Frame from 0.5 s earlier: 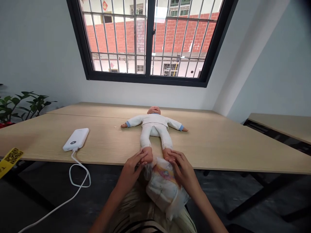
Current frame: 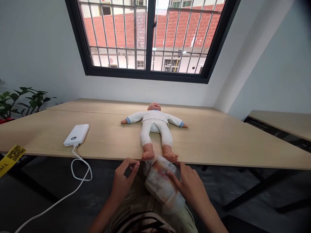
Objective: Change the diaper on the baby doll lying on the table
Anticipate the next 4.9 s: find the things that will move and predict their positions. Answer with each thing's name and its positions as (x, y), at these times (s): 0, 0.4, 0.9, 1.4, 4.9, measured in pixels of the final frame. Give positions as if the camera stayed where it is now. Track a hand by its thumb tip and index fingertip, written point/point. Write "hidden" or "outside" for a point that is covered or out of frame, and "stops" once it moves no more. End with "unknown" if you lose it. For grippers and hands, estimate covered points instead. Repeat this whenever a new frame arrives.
white disposable diaper: (163, 183) (154, 194) (157, 195) (155, 195) (179, 170)
left hand: (138, 165)/(139, 167) (139, 169)/(139, 195) (165, 197)/(163, 208) (164, 201)/(161, 214) (150, 135)/(160, 138)
right hand: (169, 172)/(175, 165) outside/(143, 222) (168, 192)/(160, 178) (168, 187)/(166, 188) (189, 147)/(184, 148)

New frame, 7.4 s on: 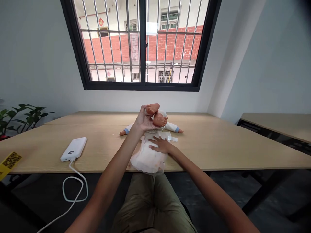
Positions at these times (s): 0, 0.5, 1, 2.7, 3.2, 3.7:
left hand: (149, 105)/(158, 110) (147, 140)/(156, 146) (150, 143)/(158, 148) (149, 142)/(157, 145) (134, 143)/(140, 144) (136, 148)/(135, 143)

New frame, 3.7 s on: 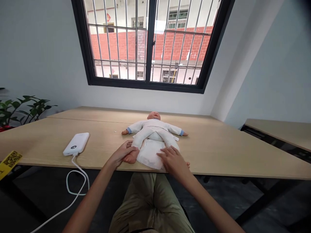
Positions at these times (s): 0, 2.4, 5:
white disposable diaper: (152, 153) (155, 135) (156, 136)
left hand: (139, 147)/(138, 142) (147, 126)/(147, 130) (170, 141)/(168, 136)

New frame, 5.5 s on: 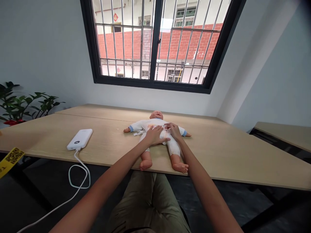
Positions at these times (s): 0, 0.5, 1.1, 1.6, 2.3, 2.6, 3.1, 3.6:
left hand: (170, 139)/(165, 128) (168, 133)/(161, 127) (137, 130)/(137, 130) (136, 131)/(136, 133) (141, 124)/(141, 126) (139, 125)/(140, 125) (144, 128)/(142, 129) (141, 125)/(140, 126)
right hand: (164, 126)/(165, 123) (162, 126)/(163, 123) (165, 122)/(160, 122) (143, 131)/(140, 129) (142, 130)/(140, 127) (144, 124)/(146, 127) (144, 123)/(144, 124) (144, 128)/(143, 124)

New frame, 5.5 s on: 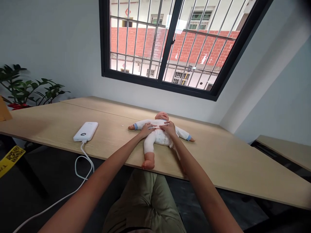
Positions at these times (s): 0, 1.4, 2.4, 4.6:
baby doll in white outfit: (160, 127) (160, 127) (160, 127) (169, 122)
white disposable diaper: (160, 137) (163, 137) (162, 137) (168, 132)
left hand: (155, 129)/(156, 127) (159, 131)/(161, 131) (159, 133)/(162, 133) (168, 124)/(166, 116)
right hand: (160, 126)/(164, 123) (164, 128)/(168, 125) (169, 133)/(165, 134) (180, 125)/(180, 121)

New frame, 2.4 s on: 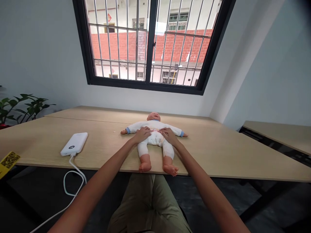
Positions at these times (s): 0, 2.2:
baby doll in white outfit: (155, 128) (159, 121)
white disposable diaper: (155, 137) (158, 131)
left hand: (151, 133)/(154, 133) (156, 123)/(155, 116)
right hand: (161, 132)/(157, 134) (167, 123)/(168, 118)

